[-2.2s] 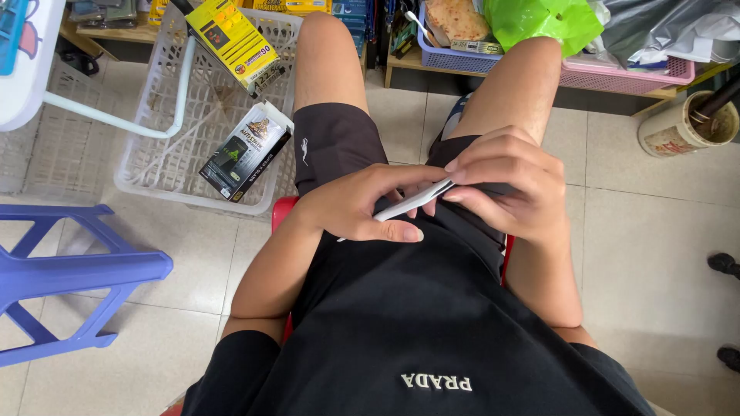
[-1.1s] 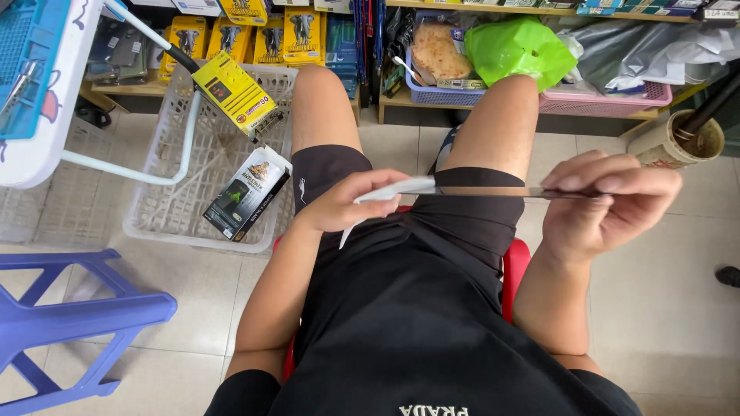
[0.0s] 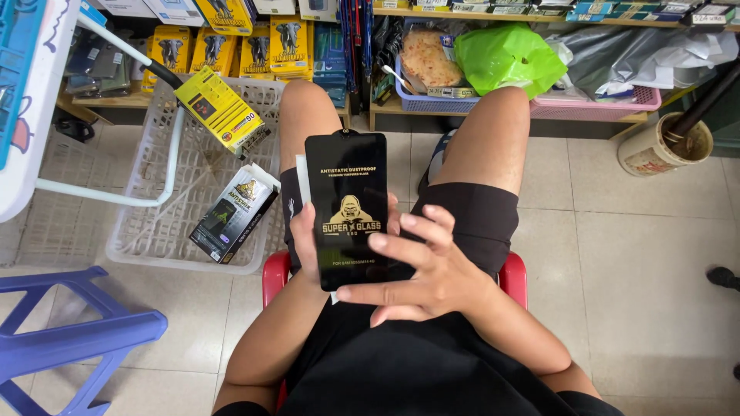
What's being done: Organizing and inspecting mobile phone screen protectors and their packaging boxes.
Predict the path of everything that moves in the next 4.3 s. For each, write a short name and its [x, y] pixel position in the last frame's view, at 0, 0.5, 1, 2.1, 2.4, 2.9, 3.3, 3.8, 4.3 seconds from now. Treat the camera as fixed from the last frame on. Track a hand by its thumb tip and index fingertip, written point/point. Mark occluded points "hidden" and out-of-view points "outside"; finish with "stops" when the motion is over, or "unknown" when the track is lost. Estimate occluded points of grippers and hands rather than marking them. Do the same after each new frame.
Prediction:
black Super Glass screen protector: [348, 210] [355, 209] [364, 196] [437, 226] [549, 184] [507, 182] [479, 179] [478, 171] [485, 183]
white translucent sleeve: [303, 185] [312, 175] [321, 172] [387, 231] [393, 217] [388, 213] [382, 212] stops
left hand: [306, 203]/[378, 186] [311, 187]/[377, 163] [321, 184]/[372, 173] [405, 221]/[415, 213] [397, 217]/[391, 205] [393, 219]/[377, 198] [384, 204]/[365, 169] [387, 200]/[373, 162] [388, 199]/[374, 162]
right hand: [367, 323]/[349, 296] [347, 348]/[318, 304] [359, 334]/[330, 277] [464, 207]/[468, 195] [645, 191]/[681, 172] [577, 189]/[588, 169] [544, 166]/[561, 166] [529, 146]/[551, 144] [534, 161]/[557, 153]

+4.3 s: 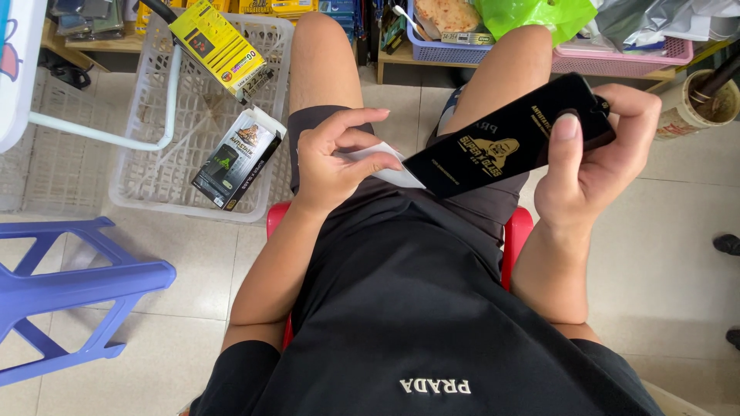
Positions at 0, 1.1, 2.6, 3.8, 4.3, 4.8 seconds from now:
black Super Glass screen protector: [506, 141] [468, 159] [391, 141] hidden hidden hidden
white translucent sleeve: [388, 166] [422, 191] [392, 171] [359, 179] [474, 111] [480, 124]
black and silver anti-static box: [239, 157] [239, 157] [239, 157] [245, 110] [345, 129] [375, 156]
left hand: [397, 158]/[384, 115] [420, 173]/[415, 129] [397, 158]/[393, 150] [275, 125]/[233, 78] [385, 158]/[341, 102] [395, 168]/[363, 122]
right hand: [567, 115]/[593, 107] [502, 133]/[525, 119] [416, 179]/[417, 142] [374, 186]/[398, 180] [484, 135]/[490, 120] [490, 145]/[521, 123]

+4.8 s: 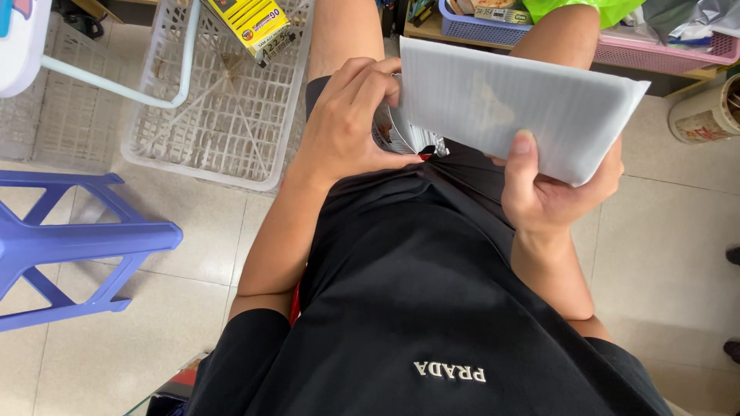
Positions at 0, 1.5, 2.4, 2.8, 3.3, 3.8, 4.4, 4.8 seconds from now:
white translucent sleeve: [517, 107] [427, 152] hidden hidden hidden hidden hidden hidden
black and silver anti-static box: [405, 132] [404, 163] [398, 197] [395, 197] [392, 194] [387, 194] [386, 200] [387, 208]
left hand: [418, 149]/[392, 97] [429, 205]/[421, 106] [422, 239]/[404, 181] [420, 240]/[407, 180] [421, 248]/[408, 192] [421, 249]/[405, 216] [402, 240]/[379, 211] [407, 243]/[393, 211]
right hand: [526, 130]/[561, 109] [430, 186]/[425, 138] [422, 252]/[431, 185] [414, 236]/[425, 188] [414, 256]/[421, 191] [405, 257]/[422, 192] [403, 241]/[440, 196] [400, 230]/[407, 207]

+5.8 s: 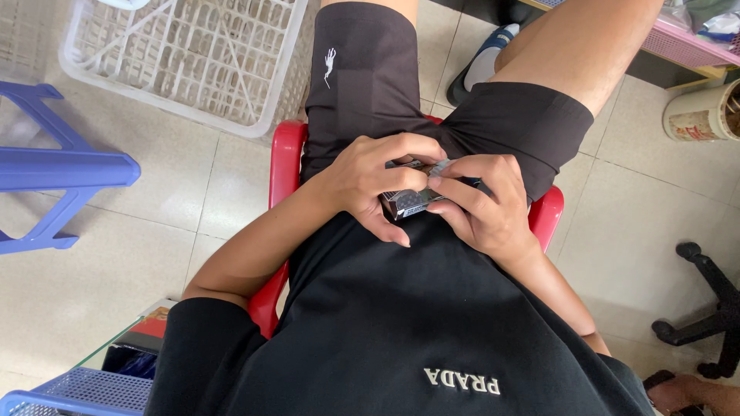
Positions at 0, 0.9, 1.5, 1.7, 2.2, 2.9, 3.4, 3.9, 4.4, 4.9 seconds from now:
black and silver anti-static box: [414, 192] [425, 183] [429, 170] [439, 164] [544, 76] outside outside hidden hidden hidden
yellow tempered glass box: outside outside outside outside outside outside outside outside outside [397, 21]
left hand: [414, 245]/[421, 181] [410, 193]/[428, 167] [426, 203]/[433, 169] [437, 187]/[433, 156] [522, 96]/[566, 76] [560, 2]/outside outside outside outside outside
right hand: [424, 206]/[434, 181] [438, 182]/[470, 127] [432, 191]/[448, 140] [444, 173]/[465, 126] [646, 115]/[578, 88] outside outside outside outside outside

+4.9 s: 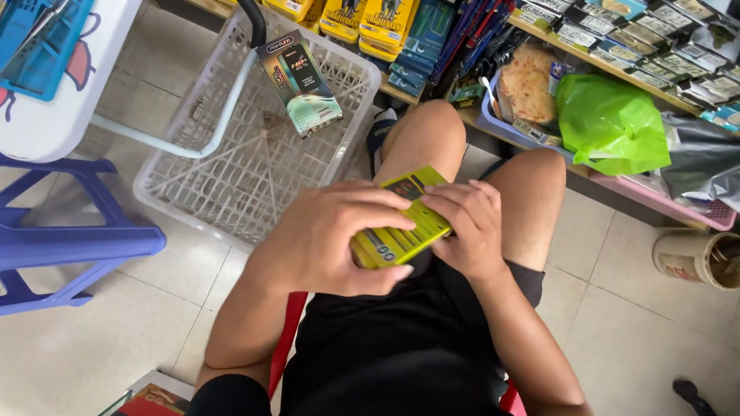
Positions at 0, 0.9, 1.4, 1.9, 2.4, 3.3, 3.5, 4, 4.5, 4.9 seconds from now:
yellow tempered glass box: [399, 220] [545, 299] [475, 287] [475, 313] outside [254, 233] [259, 167] [271, 195] stops
stack of sleeved screen protectors: hidden hidden hidden hidden hidden [399, 294] [386, 296] [395, 287] [391, 297] [355, 285]
left hand: [399, 277]/[405, 218] [479, 406]/[467, 363] [428, 306]/[433, 246] [479, 415]/[513, 357] outside/[521, 394] [186, 218]/[249, 190] [192, 180]/[225, 144] [267, 193]/[209, 149] [383, 284]/[387, 234] [432, 414]/[495, 335]
right hand: [422, 216]/[427, 196] [502, 313]/[524, 301] [531, 302]/[536, 268] [557, 270]/[474, 243] [515, 296]/[483, 249] [429, 271]/[435, 256] [414, 275]/[427, 249] [446, 255]/[449, 243] [439, 262]/[440, 248] [496, 350]/[524, 343]

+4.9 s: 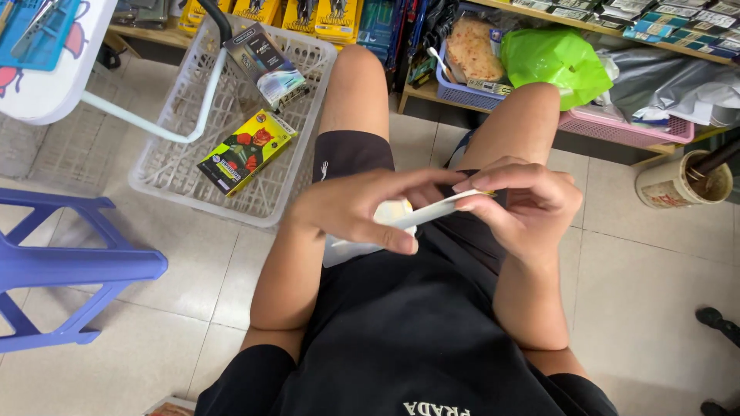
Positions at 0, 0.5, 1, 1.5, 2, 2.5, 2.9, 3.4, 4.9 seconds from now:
yellow tiger screen protector: [445, 206] [483, 196] [467, 215] [424, 157] [402, 146] [436, 178] [478, 225] [624, 177] [490, 152]
white translucent sleeve: [430, 211] [437, 212] [461, 178] [387, 104] [370, 90] [412, 124] [459, 191] [451, 193] [437, 182]
left hand: [414, 252]/[458, 181] [429, 247]/[457, 221] [442, 203]/[475, 204] [388, 141]/[457, 129] [363, 122]/[437, 107] [406, 157]/[456, 157] [466, 208]/[477, 190] [440, 187]/[449, 180] [440, 164]/[440, 152]
right hand: [462, 195]/[484, 180] [528, 171]/[531, 173] [556, 160]/[553, 168] [479, 212]/[498, 163] [375, 290]/[359, 227] [475, 236]/[433, 150] [503, 193]/[505, 166] [731, 191]/[728, 172] [501, 154]/[548, 120]

